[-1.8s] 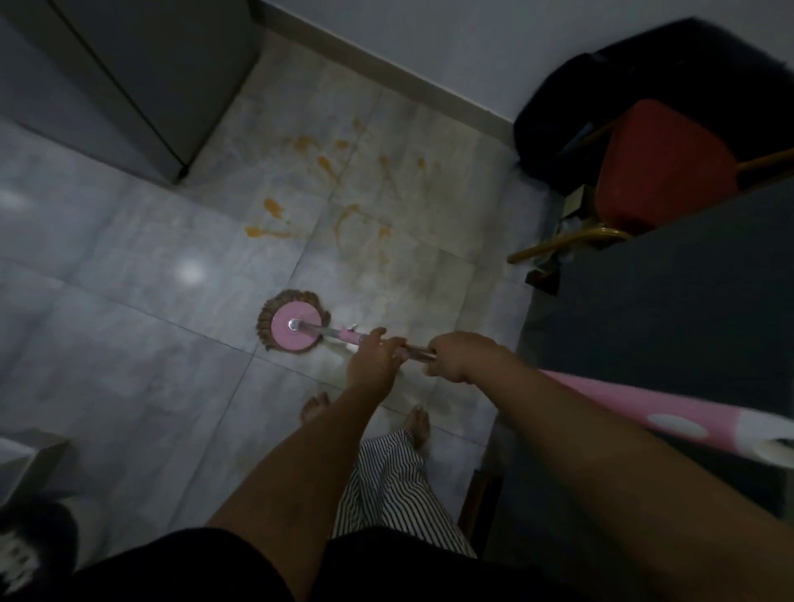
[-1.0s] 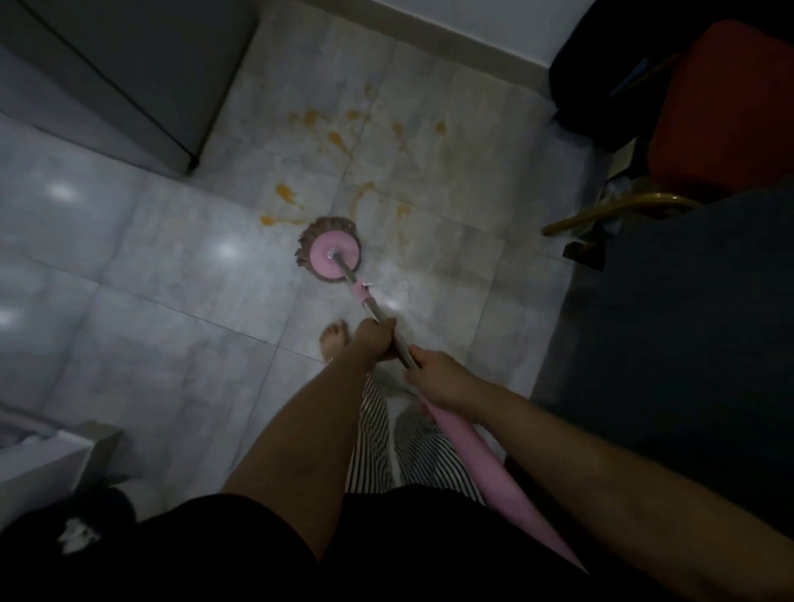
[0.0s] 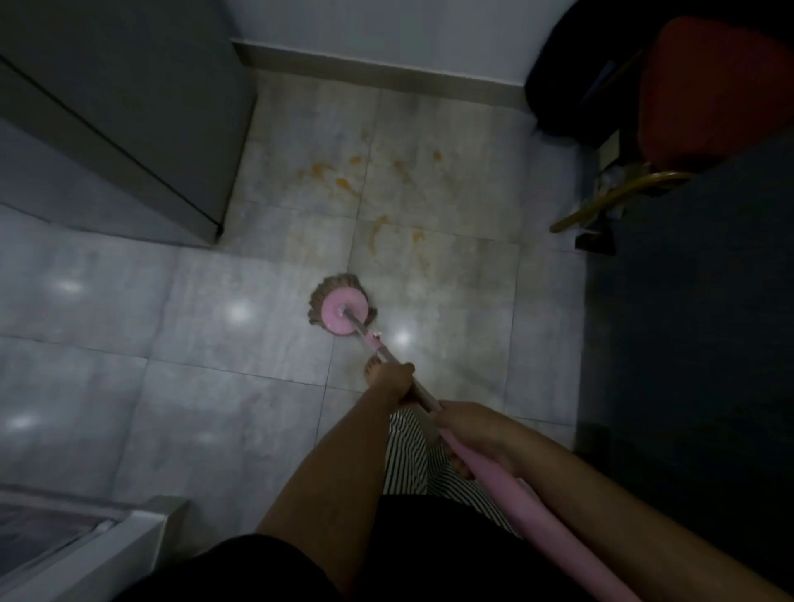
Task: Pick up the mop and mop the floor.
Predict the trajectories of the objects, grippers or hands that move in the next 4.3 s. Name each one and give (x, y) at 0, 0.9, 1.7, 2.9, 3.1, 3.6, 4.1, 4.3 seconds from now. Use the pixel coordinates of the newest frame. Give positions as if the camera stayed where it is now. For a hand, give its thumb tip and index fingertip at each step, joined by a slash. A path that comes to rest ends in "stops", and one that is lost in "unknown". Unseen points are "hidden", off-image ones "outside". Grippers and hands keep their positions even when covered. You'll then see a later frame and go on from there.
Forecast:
pink spin mop: (422, 395) (299, 208) (309, 342) (312, 323) (308, 342) (321, 170) (338, 175) (337, 254)
left hand: (412, 365)/(403, 373) (298, 187)/(296, 197) (322, 311)/(313, 312) (332, 297)/(327, 302) (329, 314)/(324, 317) (336, 152)/(332, 163) (355, 158)/(352, 170) (360, 234)/(352, 239)
right hand: (425, 417)/(421, 426) (287, 201)/(292, 213) (295, 350)/(290, 362) (297, 328)/(289, 330) (293, 350)/(285, 348) (311, 157)/(310, 166) (327, 164)/(325, 174) (323, 246)/(313, 246)

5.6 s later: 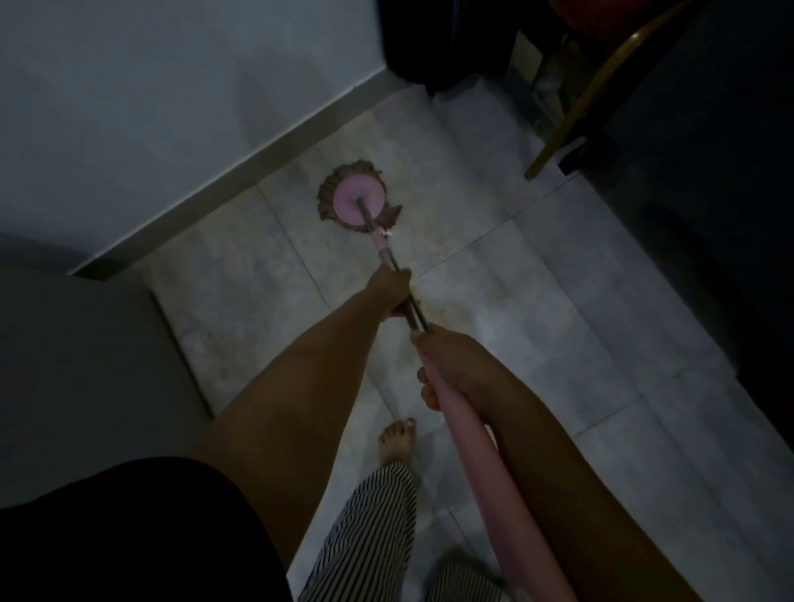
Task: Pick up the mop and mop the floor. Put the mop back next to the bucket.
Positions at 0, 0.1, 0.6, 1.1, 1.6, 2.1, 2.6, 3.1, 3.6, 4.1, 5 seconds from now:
pink spin mop: (416, 315) (443, 350) outside (621, 390) (710, 516) outside (638, 454) (560, 365) outside hidden hidden
left hand: (408, 269)/(404, 277) (433, 298)/(425, 302) (646, 550)/(597, 518) (584, 328)/(552, 326) (652, 430)/(612, 422) (697, 553)/(629, 522) (602, 447)/(559, 405) (541, 348)/(516, 340) (595, 567)/(547, 551) unknown
right hand: (413, 333)/(408, 337) (447, 374)/(441, 375) outside (665, 424)/(654, 438) outside/(756, 576) outside (753, 497)/(715, 505) (656, 430)/(597, 366) unknown

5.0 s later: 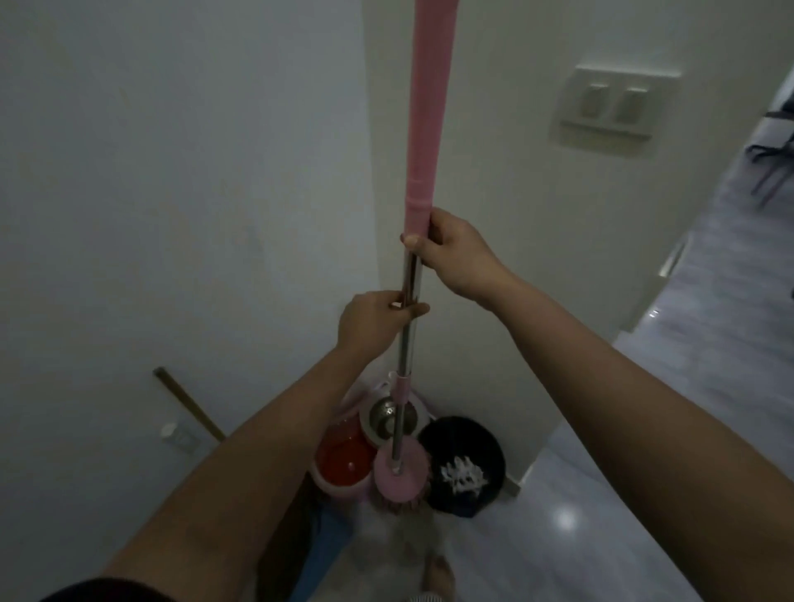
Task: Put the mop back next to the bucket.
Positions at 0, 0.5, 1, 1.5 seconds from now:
pink spin mop: (412, 273) (387, 251) (376, 246) (375, 252)
left hand: (428, 303)/(414, 302) (401, 269)/(391, 278) (387, 264)/(380, 272) (383, 270)/(379, 279)
right hand: (408, 237)/(404, 230) (383, 223)/(380, 221) (372, 220)/(372, 222) (373, 230)/(373, 234)

